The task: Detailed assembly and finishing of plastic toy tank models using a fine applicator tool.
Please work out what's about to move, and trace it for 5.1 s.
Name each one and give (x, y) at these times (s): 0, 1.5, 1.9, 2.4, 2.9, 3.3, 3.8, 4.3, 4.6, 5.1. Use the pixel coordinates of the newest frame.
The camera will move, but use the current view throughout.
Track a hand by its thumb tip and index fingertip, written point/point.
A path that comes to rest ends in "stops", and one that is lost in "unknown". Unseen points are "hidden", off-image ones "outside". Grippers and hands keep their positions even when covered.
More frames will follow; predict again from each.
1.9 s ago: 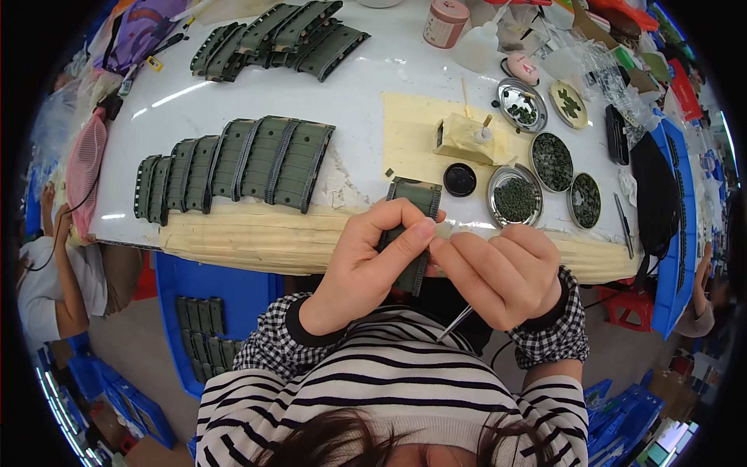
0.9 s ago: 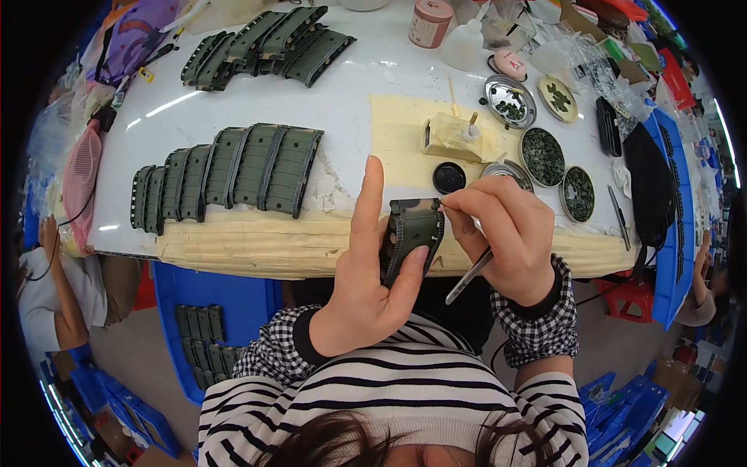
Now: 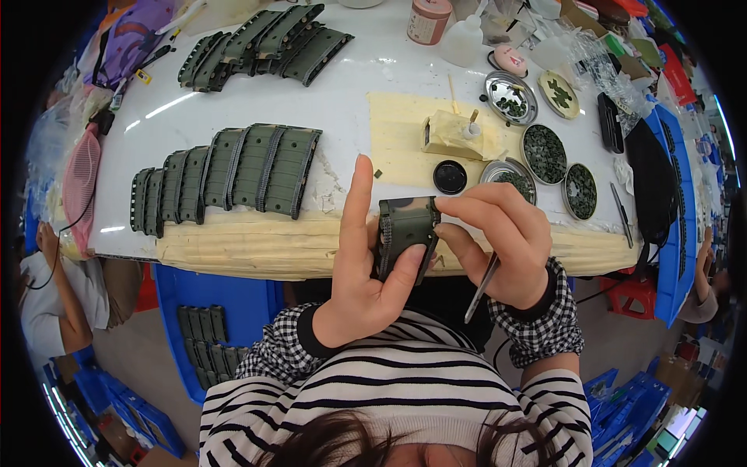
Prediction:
green camouflage toy tank hull: (405, 238) (401, 256) (402, 255) (401, 219) (401, 232) (400, 232) (399, 212) (342, 208) (146, 198) (159, 191)
metal tweezers: (483, 284) (552, 203) (552, 199) (510, 165) (543, 224) (535, 224) (537, 168) (555, 210) (564, 237) (567, 241)
fine needle glue applicator: (474, 118) (466, 176) (466, 175) (483, 123) (467, 178) (460, 180) (495, 122) (485, 125) stops
left hand: (415, 250)/(364, 164) (383, 212)/(435, 199) (382, 210)/(436, 198) (386, 209)/(390, 154) (427, 247)/(396, 165) (427, 245)/(396, 165) (372, 213)/(392, 180) (374, 230)/(340, 167) (178, 183)/(149, 175) (180, 176)/(152, 172)
right hand: (444, 230)/(449, 200) (482, 167)/(466, 160) (490, 162)/(470, 157) (495, 127)/(499, 115) (485, 175)/(474, 164) (471, 180)/(466, 169) (504, 121)/(510, 116) (516, 154)/(521, 124) (528, 184)/(526, 171) (533, 191)/(532, 179)

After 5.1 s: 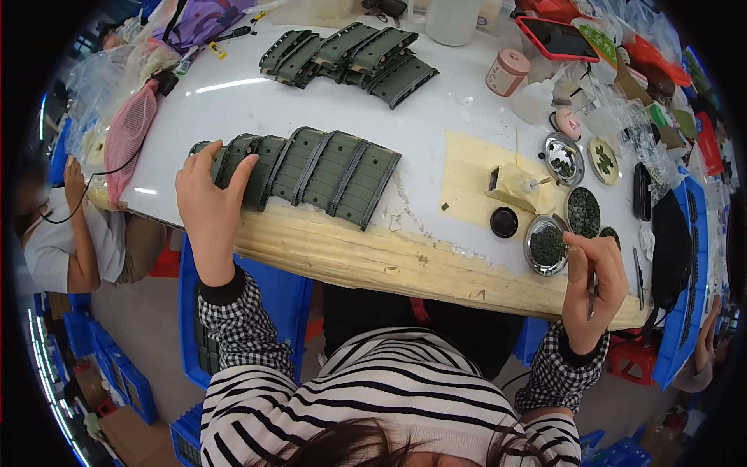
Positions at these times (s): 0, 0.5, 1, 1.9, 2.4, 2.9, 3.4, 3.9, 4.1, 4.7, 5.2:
green camouflage toy tank hull: (279, 51) (279, 52) (237, 36) (443, 261) (448, 261) (453, 262) (478, 263) (476, 266) (475, 270) stops
metal tweezers: (592, 292) (584, 303) (597, 315) (574, 250) (576, 248) (576, 248) (558, 305) (537, 311) (537, 317) (537, 319) (561, 292)
left hand: (246, 158)/(218, 146) (291, 36)/(270, 41) (246, 4)/(255, 12) (455, 251)/(462, 235) (453, 250)/(436, 185) (457, 251)/(468, 258) (488, 245)/(492, 267) (471, 234)/(493, 253) (473, 236)/(494, 252) unknown
right hand: (571, 246)/(572, 235) (558, 262)/(562, 251) (643, 337)/(584, 267) (554, 236)/(548, 233) (554, 235)/(551, 232) (551, 236)/(552, 234) (506, 299)/(521, 268) (491, 311)/(509, 271) (491, 311)/(506, 272) (492, 312)/(507, 273) (530, 283)/(520, 265)

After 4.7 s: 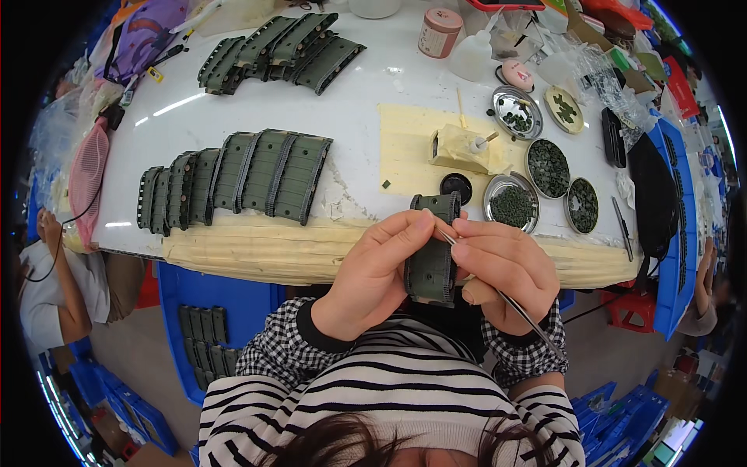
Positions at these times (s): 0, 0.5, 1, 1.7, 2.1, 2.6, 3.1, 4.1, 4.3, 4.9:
green camouflage toy tank hull: (431, 249) (432, 251) (381, 229) (371, 220) (380, 219) (380, 220) (379, 220) (376, 221) stops
metal tweezers: (502, 294) (526, 260) (522, 211) (533, 228) (522, 265) (516, 263) (514, 268) (505, 281) (498, 291) (485, 295)
right hand: (449, 292)/(457, 247) (488, 254)/(473, 235) (485, 195)/(481, 190) (491, 210)/(486, 202) (469, 259)/(461, 239) (465, 255)/(455, 238) (457, 268)/(455, 240) (451, 266)/(451, 245) (446, 274)/(446, 252) (435, 295)/(440, 256)

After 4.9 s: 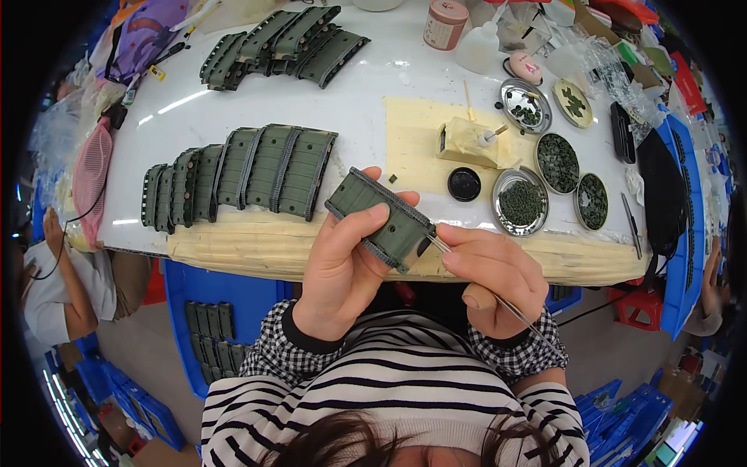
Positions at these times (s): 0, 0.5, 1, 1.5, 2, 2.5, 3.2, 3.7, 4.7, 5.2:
green camouflage toy tank hull: (379, 219) (375, 220) (371, 220) (372, 219) (373, 219) (373, 219) (374, 180) (381, 208) (424, 236) (448, 257)
metal tweezers: (494, 293) (481, 302) (474, 300) (493, 291) (496, 290) (497, 291) (528, 310) (579, 226) (577, 214) (528, 220)
left hand: (375, 209)/(374, 172) (369, 209)/(365, 171) (363, 210)/(356, 170) (363, 209)/(362, 171) unknown
right hand: (443, 293)/(448, 254) (438, 274)/(446, 248) (433, 267)/(440, 243) (444, 265)/(446, 245) (444, 266)/(446, 252) (451, 286)/(450, 256) (518, 342)/(489, 276) (571, 211)/(554, 185) (552, 191)/(534, 186) (507, 214)/(472, 227)

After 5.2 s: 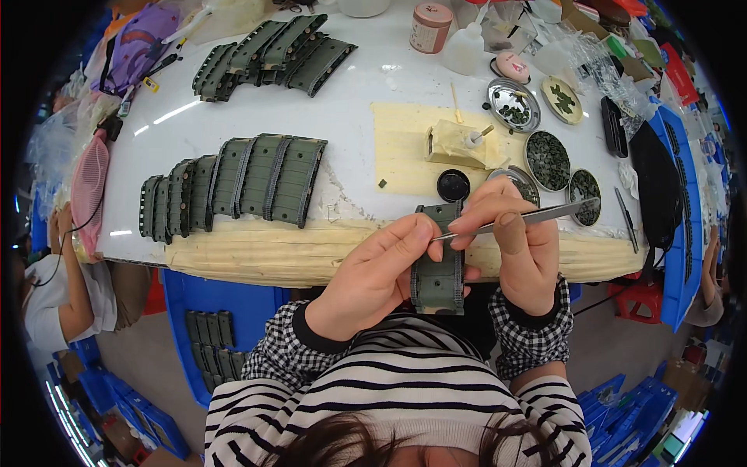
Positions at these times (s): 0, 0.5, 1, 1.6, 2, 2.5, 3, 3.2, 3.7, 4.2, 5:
green camouflage toy tank hull: (438, 259) (426, 243) (425, 246) (430, 251) (430, 251) (424, 243) (369, 227) (363, 224) (362, 214) stops
metal tweezers: (516, 219) (459, 318) (473, 315) (522, 258) (517, 262) (544, 241) (515, 207) (514, 207) (507, 286) (491, 278) (489, 280)
left hand: (416, 219)/(433, 254) (407, 209)/(427, 237) (411, 216)/(435, 238) (410, 220)/(440, 245) (407, 217)/(437, 245) (413, 229)/(423, 188) (374, 230)/(373, 182) (365, 222)/(369, 179) (361, 202)/(367, 179) (366, 201)/(376, 180) (359, 190)/(378, 181)
right hand: (494, 214)/(460, 229) (424, 296)/(431, 259) (434, 286)/(435, 256) (482, 256)/(458, 238) (462, 270)/(453, 237) (511, 227)/(486, 218) (475, 193)/(470, 187) (475, 193)/(469, 188) (463, 281)/(443, 259) (443, 271)/(425, 253) (440, 279)/(425, 255)

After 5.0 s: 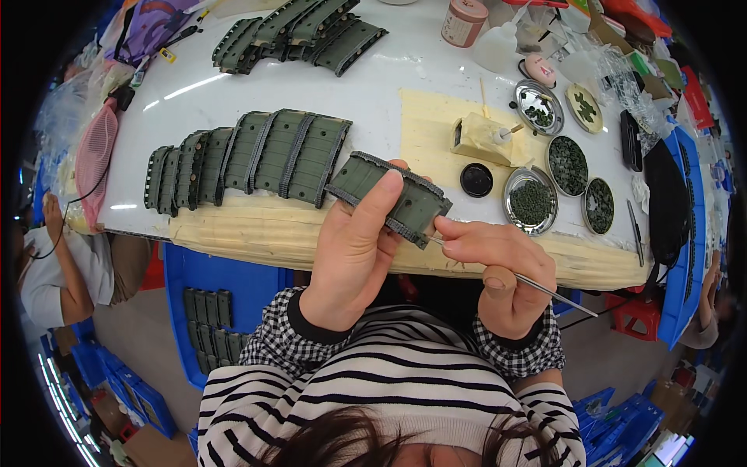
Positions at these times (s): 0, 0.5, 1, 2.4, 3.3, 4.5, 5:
green camouflage toy tank hull: (389, 198) (386, 200) (386, 205) (432, 224) (436, 297) (425, 231) (432, 236)
metal tweezers: (512, 276) (508, 285) (499, 303) (518, 247) (611, 257) (600, 179) (584, 269)
left hand: (387, 173)/(403, 167) (385, 174)/(399, 167) (379, 179)/(397, 171) (370, 189)/(468, 219) (421, 303)/(463, 270) (430, 254)/(427, 194) (431, 262)/(434, 204)
right hand: (463, 271)/(450, 245) (456, 275)/(448, 247) (440, 311)/(439, 262) (439, 234)/(490, 227) (619, 219)/(600, 182) (587, 168)/(585, 150) (553, 221)/(547, 202)

